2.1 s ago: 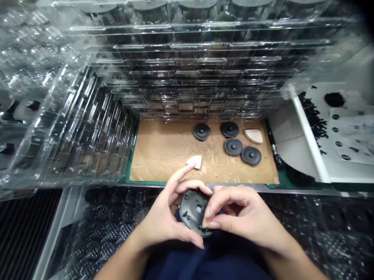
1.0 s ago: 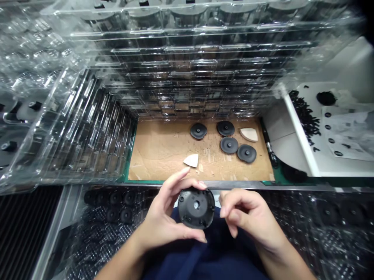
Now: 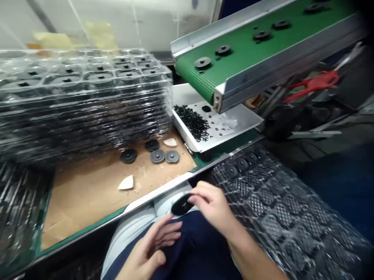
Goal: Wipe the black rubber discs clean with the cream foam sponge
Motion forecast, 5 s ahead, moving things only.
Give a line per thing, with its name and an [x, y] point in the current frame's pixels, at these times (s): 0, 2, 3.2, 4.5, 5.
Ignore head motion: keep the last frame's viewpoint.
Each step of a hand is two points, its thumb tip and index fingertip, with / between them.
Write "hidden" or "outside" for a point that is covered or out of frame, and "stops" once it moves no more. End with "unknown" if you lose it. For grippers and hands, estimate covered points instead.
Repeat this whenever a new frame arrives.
black rubber disc: [202, 63] [108, 90] [21, 233] [77, 206] [80, 210]
cream foam sponge: [127, 183] [127, 183] [117, 183] [30, 210] [64, 180]
left hand: [160, 250]/[170, 215] [97, 206]/[121, 189] outside/[37, 219] [63, 210]/[85, 191] unknown
right hand: [189, 193]/[188, 200] [122, 114]/[105, 78] [117, 188]/[116, 185] [54, 209]/[32, 218] [68, 182]/[56, 195]

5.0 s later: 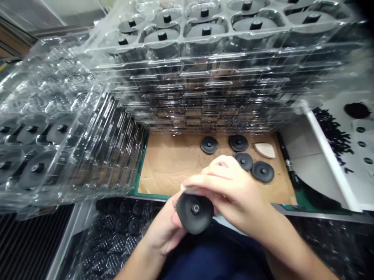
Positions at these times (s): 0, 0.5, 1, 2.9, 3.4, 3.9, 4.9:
black rubber disc: [181, 208] [184, 216] [168, 185] [182, 200] [182, 204] [182, 209] [170, 191]
cream foam sponge: [192, 190] [199, 189] [201, 188] hidden hidden [170, 185] [140, 200]
right hand: [193, 191]/[176, 195] [177, 200]/[162, 208] [200, 194]/[199, 182] [203, 185]/[197, 183] [173, 213]/[165, 213] [186, 186]/[170, 191] [166, 213]/[152, 205]

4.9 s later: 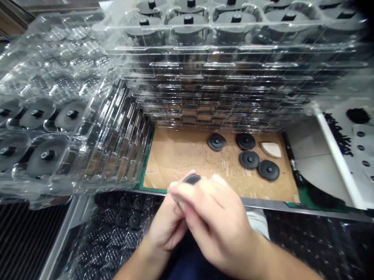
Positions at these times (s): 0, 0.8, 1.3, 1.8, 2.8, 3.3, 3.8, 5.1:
black rubber disc: [190, 184] [214, 195] [212, 199] [210, 203] [195, 194] [194, 200] [200, 200] [182, 193]
cream foam sponge: [174, 189] [227, 207] [210, 194] [205, 187] [196, 176] [229, 183] [180, 211] [205, 169]
left hand: [194, 199]/[196, 181] [191, 191]/[214, 179] unknown
right hand: [195, 205]/[179, 196] [232, 199]/[225, 194] [231, 207]/[208, 209] [220, 187]/[201, 191] [210, 185]/[195, 179] [225, 191]/[216, 178] [213, 225]/[191, 216] [210, 191]/[202, 174]

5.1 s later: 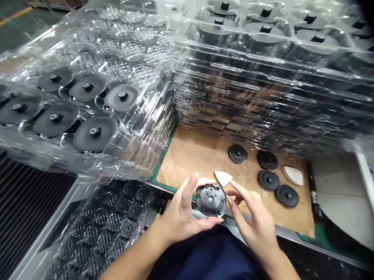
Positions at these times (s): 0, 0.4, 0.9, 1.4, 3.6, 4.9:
black rubber disc: [211, 200] [206, 208] [84, 223] [100, 209] hidden hidden
left hand: [216, 222]/[195, 177] [190, 203]/[200, 210] [93, 212]/[91, 206] [114, 231]/[119, 222] [196, 195]/[202, 193] [205, 177]/[201, 162]
right hand: [231, 202]/[228, 184] [214, 210]/[207, 209] [193, 206]/[196, 208] [192, 202]/[192, 208] unknown

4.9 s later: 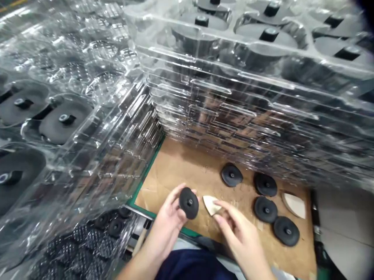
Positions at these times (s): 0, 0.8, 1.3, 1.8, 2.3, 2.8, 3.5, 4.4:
black rubber disc: [189, 203] [191, 209] outside outside outside [173, 260] outside hidden
cream foam sponge: [212, 205] [194, 229] outside outside [205, 216] [202, 224] [181, 275] outside
left hand: [185, 216]/[186, 188] [195, 217]/[195, 190] outside/[215, 240] unknown
right hand: [214, 218]/[210, 209] [195, 225]/[182, 214] outside unknown

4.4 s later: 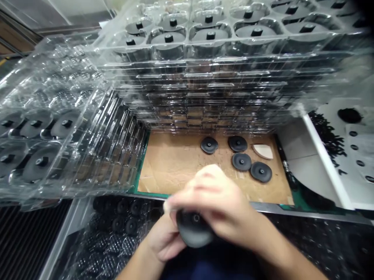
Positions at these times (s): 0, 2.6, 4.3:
black rubber disc: hidden [169, 202] [199, 216]
cream foam sponge: [168, 207] [150, 213] [180, 198]
right hand: [193, 194]/[178, 198] [168, 220]/[154, 212] [210, 204]/[188, 203]

